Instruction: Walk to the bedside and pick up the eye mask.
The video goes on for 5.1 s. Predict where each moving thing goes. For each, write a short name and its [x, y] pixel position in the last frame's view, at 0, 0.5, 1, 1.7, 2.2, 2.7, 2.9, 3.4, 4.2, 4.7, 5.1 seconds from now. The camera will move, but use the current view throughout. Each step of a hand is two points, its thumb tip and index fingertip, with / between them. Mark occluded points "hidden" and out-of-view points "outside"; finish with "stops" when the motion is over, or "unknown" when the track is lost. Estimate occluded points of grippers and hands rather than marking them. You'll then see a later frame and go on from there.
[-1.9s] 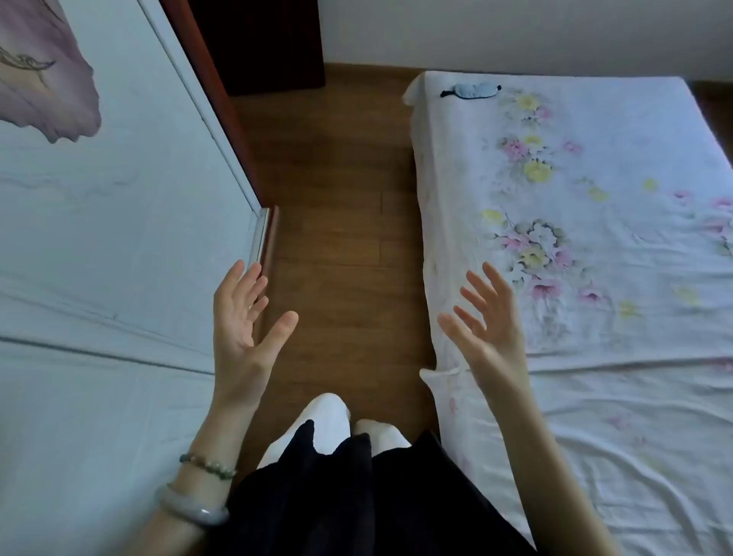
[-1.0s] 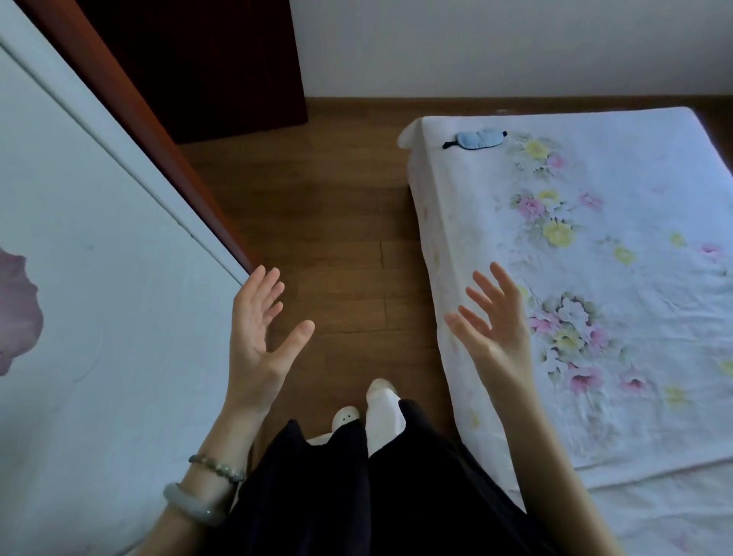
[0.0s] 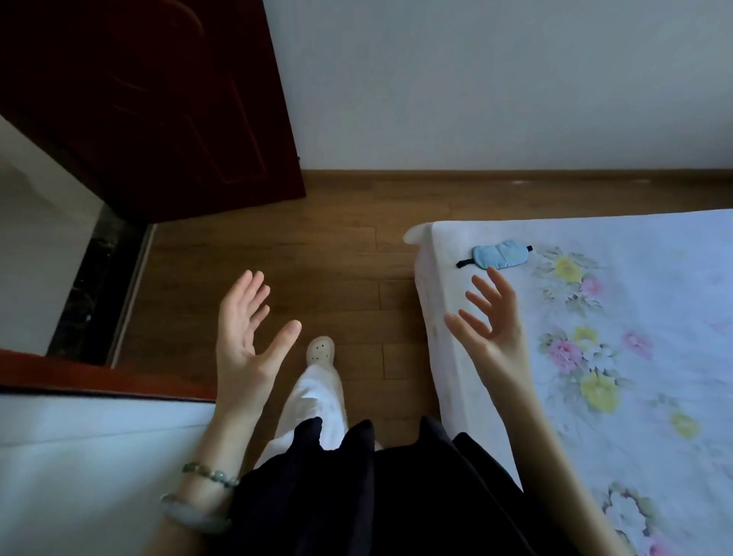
left hand: [299, 323]/[259, 271] [267, 116]/[247, 85] [327, 39]/[316, 15] outside outside [578, 3]/[616, 8] [591, 26]/[630, 33] [599, 94]/[631, 108] [553, 192]/[570, 210] [519, 240]/[531, 252] [530, 244]/[529, 253]
right hand: [447, 313]/[483, 267] [389, 154]/[425, 120] [421, 86]/[458, 69] [515, 33]/[559, 28] [546, 43]/[581, 51] [543, 46]/[559, 65] [546, 61]/[554, 87] [544, 116]/[540, 145] [520, 196]/[514, 216] [473, 250]/[465, 262] [481, 257]/[476, 265]

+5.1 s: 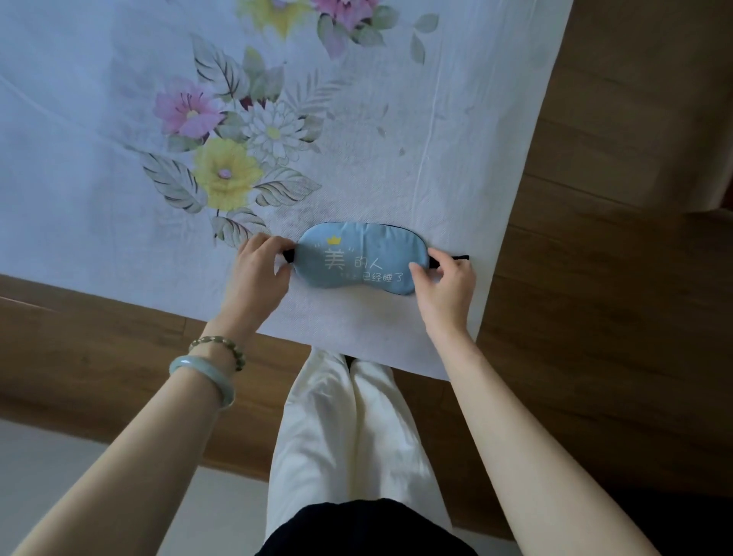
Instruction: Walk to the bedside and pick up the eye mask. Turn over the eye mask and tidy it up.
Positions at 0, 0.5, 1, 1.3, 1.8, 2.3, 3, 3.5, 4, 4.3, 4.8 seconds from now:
blue and black eye mask: [362, 257] [376, 268] [383, 259] [372, 253] [342, 255] [367, 242] [364, 250] stops
left hand: [280, 263]/[289, 246] [303, 275]/[299, 265] [315, 264]/[309, 240] [382, 261]/[390, 254] [324, 249]/[343, 239] [301, 246]/[308, 239] [291, 247]/[290, 238] [270, 245]/[268, 245] [278, 242]/[269, 233] [280, 239]/[268, 230] [328, 266]/[321, 243]
right hand: [413, 263]/[425, 253] [437, 268]/[441, 265] [446, 255]/[447, 252] [390, 266]/[409, 245] [442, 261]/[449, 244] [427, 229]/[423, 224] [437, 265]/[437, 253] [439, 257]/[446, 263] [445, 256]/[452, 253] [445, 255]/[454, 243] [421, 261]/[429, 267]

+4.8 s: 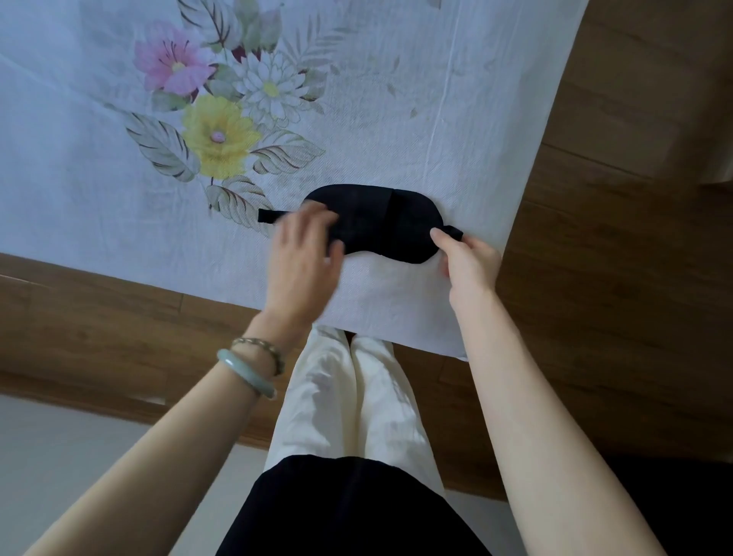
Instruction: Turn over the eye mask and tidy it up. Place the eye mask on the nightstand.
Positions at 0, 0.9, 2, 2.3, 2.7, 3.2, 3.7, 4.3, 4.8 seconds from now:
blue and black eye mask: [372, 222] [346, 215] [337, 222] [331, 216] [330, 216] [337, 245] hidden hidden hidden
left hand: [334, 240]/[326, 215] [353, 251]/[358, 227] [278, 234]/[283, 222] [282, 227]/[281, 236] [322, 231]/[308, 229] [310, 274]/[302, 241] unknown
right hand: [432, 235]/[442, 241] [359, 231]/[365, 229] [366, 213]/[383, 200] [352, 202]/[363, 201] [341, 230]/[348, 208] [347, 280]/[361, 241] unknown

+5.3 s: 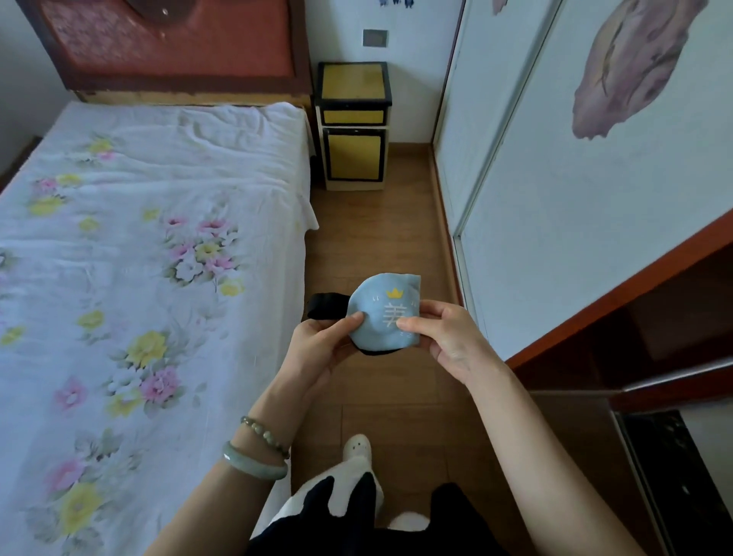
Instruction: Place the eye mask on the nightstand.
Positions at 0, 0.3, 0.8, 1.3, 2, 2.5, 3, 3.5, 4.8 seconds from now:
blue and black eye mask: [384, 312] [378, 210] [386, 100] [367, 50] [342, 12] [346, 3] [339, 31] [332, 63] [333, 64]
left hand: [361, 315]/[366, 316] [360, 211]/[363, 210] [371, 100]/[370, 101] [354, 55]/[355, 54] [331, 16]/[332, 14] [335, 5]/[337, 5] [330, 38]/[332, 32] [324, 65]/[323, 66] [334, 75]/[329, 67]
right hand: [395, 326]/[397, 308] [387, 220]/[389, 211] [393, 104]/[392, 104] [373, 51]/[373, 51] [347, 11]/[348, 14] [350, 1]/[351, 3] [342, 30]/[343, 28] [334, 62]/[337, 62] [345, 73]/[340, 65]

